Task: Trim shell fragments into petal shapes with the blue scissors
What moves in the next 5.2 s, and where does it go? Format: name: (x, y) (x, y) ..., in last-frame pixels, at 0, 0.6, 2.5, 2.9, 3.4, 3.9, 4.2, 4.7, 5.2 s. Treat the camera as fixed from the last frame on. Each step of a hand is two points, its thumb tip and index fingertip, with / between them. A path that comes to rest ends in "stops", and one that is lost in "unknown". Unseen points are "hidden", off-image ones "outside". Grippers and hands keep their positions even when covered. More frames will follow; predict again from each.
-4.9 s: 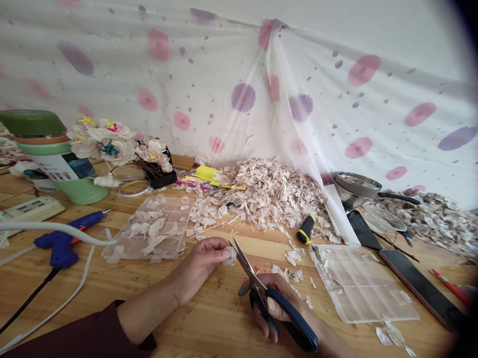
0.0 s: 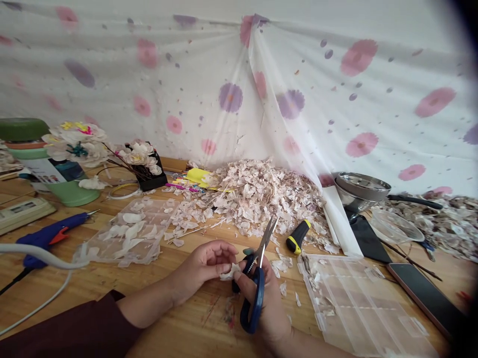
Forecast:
blue-handled scissors: (256, 268) (257, 268) (235, 277) (233, 277) (253, 265) (255, 264) (257, 260) (252, 264) (235, 280)
pale shell fragment: (230, 271) (234, 270) (213, 233) (211, 231) (233, 263) (229, 276) (233, 268) (227, 260) (211, 240)
left hand: (236, 266)/(236, 256) (235, 273)/(234, 262) (215, 234)/(211, 215) (214, 232)/(208, 212) (230, 258)/(230, 252) (230, 259)/(231, 260) (233, 263)/(228, 259) (229, 257)/(228, 244) (211, 234)/(209, 216)
right hand: (235, 270)/(244, 255) (237, 267)/(248, 251) (227, 295)/(225, 278) (215, 301)/(217, 284) (229, 269)/(242, 255) (232, 264)/(243, 253) (234, 262)/(248, 250) (235, 265)/(241, 257) (219, 304)/(224, 279)

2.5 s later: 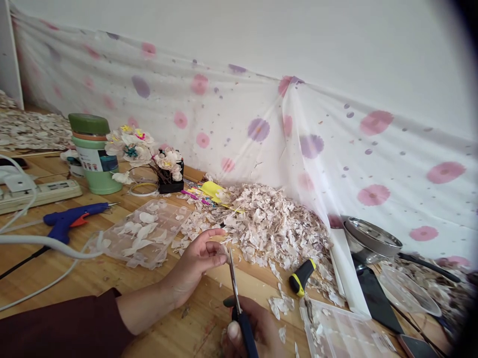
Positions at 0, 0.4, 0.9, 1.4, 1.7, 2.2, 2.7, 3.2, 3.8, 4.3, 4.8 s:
blue-handled scissors: (238, 306) (238, 306) (260, 297) (262, 296) (264, 292) (260, 295) (240, 310) (239, 307) (247, 303) (259, 297) (263, 292)
pale shell fragment: (225, 253) (223, 250) (240, 289) (235, 304) (240, 296) (235, 284) (224, 260) (225, 260) (229, 266) (237, 290) (240, 302)
left hand: (229, 255)/(224, 233) (228, 252)/(222, 229) (240, 284)/(238, 277) (240, 285)/(238, 286) (241, 290)/(235, 284) (239, 282)/(237, 268) (227, 254)/(225, 234) (229, 256)/(226, 237) (231, 261)/(229, 242) (239, 282)/(236, 262) (246, 307)/(240, 301)
right hand: (231, 325)/(226, 304) (222, 328)/(219, 309) (238, 296)/(248, 283) (242, 291)/(250, 281) (244, 289)/(254, 280) (246, 293)/(248, 285) (222, 333)/(227, 306) (223, 325)/(225, 306) (227, 312)/(228, 295) (236, 299)/(252, 284) (245, 288)/(257, 279)

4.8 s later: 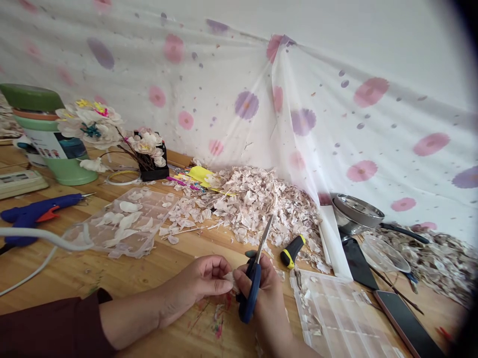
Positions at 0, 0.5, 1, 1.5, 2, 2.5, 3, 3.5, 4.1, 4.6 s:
blue-handled scissors: (254, 268) (247, 275) (230, 288) (229, 286) (229, 286) (226, 288) (228, 286) (230, 285) (230, 289) (232, 289)
pale shell fragment: (231, 280) (223, 247) (213, 236) (216, 240) (215, 240) (214, 243) (216, 243) (214, 238) (215, 246) (217, 248)
left hand: (236, 285)/(231, 279) (225, 250)/(219, 246) (213, 241)/(209, 234) (218, 246)/(215, 241) (214, 241)/(211, 240) (216, 245)/(213, 242) (216, 245)/(215, 245) (215, 241)/(213, 243) (215, 244)/(214, 244) (218, 248)/(216, 250)
right hand: (235, 267)/(248, 257) (234, 280)/(235, 272) (213, 306)/(224, 281) (214, 309)/(221, 277) (215, 305)/(223, 274) (211, 310)/(219, 277) (210, 308)/(215, 279) (214, 303)/(216, 285) (220, 325)/(216, 280) (226, 315)/(220, 280)

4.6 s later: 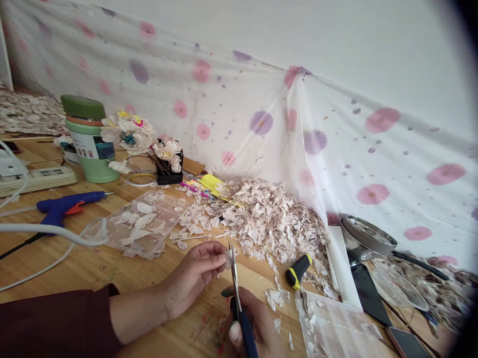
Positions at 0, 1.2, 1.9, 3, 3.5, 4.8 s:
blue-handled scissors: (238, 303) (240, 305) (239, 303) (266, 289) (265, 288) (245, 293)
pale shell fragment: (228, 259) (226, 252) (223, 254) (239, 281) (237, 288) (225, 248)
left hand: (230, 258)/(226, 261) (227, 246)/(225, 236) (228, 247)/(226, 235) (237, 282)/(233, 267) (242, 291)/(236, 291) (228, 250)/(225, 245)
right hand: (233, 330)/(225, 292) (240, 321)/(222, 300) (236, 316)/(221, 299) (244, 282)/(256, 270) (243, 282)/(256, 271) (228, 315)/(230, 300)

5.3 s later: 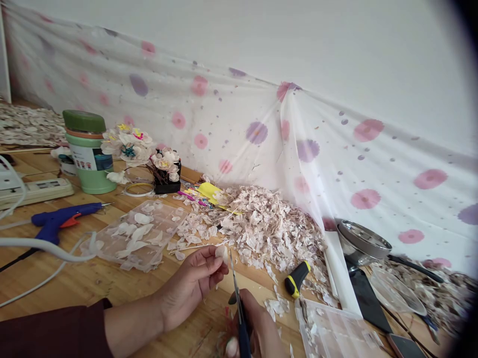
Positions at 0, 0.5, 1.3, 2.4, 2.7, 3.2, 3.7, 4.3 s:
blue-handled scissors: (239, 305) (234, 308) (234, 308) (240, 308) (255, 304) (267, 297) (262, 297) (247, 306)
pale shell fragment: (222, 255) (221, 254) (221, 255) (222, 255) (234, 284) (239, 288) (234, 295) (226, 269)
left hand: (226, 260)/(223, 255) (226, 260)/(222, 256) (226, 261)/(223, 256) (226, 263)/(221, 257) (234, 285)/(232, 284) (239, 295)/(238, 293) (241, 295)/(233, 294) (231, 269)/(224, 266)
right hand: (217, 349)/(226, 317) (213, 340)/(223, 313) (216, 331)/(221, 311) (223, 320)/(225, 313) (229, 312)/(243, 291) (245, 295)/(255, 285) (240, 295)/(251, 283) (228, 314)/(238, 311)

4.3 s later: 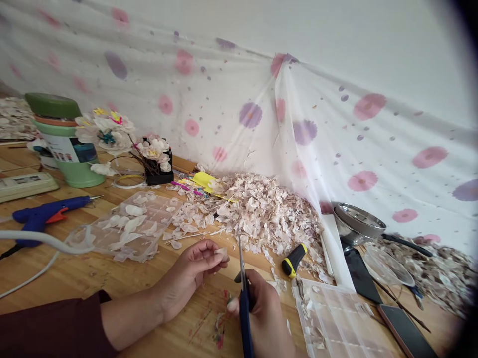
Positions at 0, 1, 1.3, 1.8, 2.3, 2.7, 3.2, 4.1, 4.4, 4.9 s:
blue-handled scissors: (243, 288) (233, 293) (233, 293) (233, 291) (234, 291) (236, 292) (240, 294) (242, 295) (255, 285) (255, 291)
pale shell fragment: (221, 255) (220, 250) (220, 250) (218, 249) (218, 250) (216, 249) (215, 244) (217, 250) (226, 278) (227, 297)
left hand: (226, 255)/(219, 253) (219, 251)/(215, 246) (221, 252)/(216, 246) (221, 252)/(216, 246) (220, 253)/(214, 245) (220, 251)/(214, 244) (221, 246)/(223, 240) (221, 256)/(226, 237) (225, 272)/(233, 250) (229, 280)/(236, 263)
right hand: (225, 297)/(235, 293) (213, 319)/(225, 294) (214, 311)/(223, 290) (218, 308)/(223, 290) (219, 302)/(224, 289) (222, 300)/(226, 292) (231, 317)/(226, 300) (236, 305)/(226, 289) (235, 284)/(239, 270) (232, 295)/(244, 276)

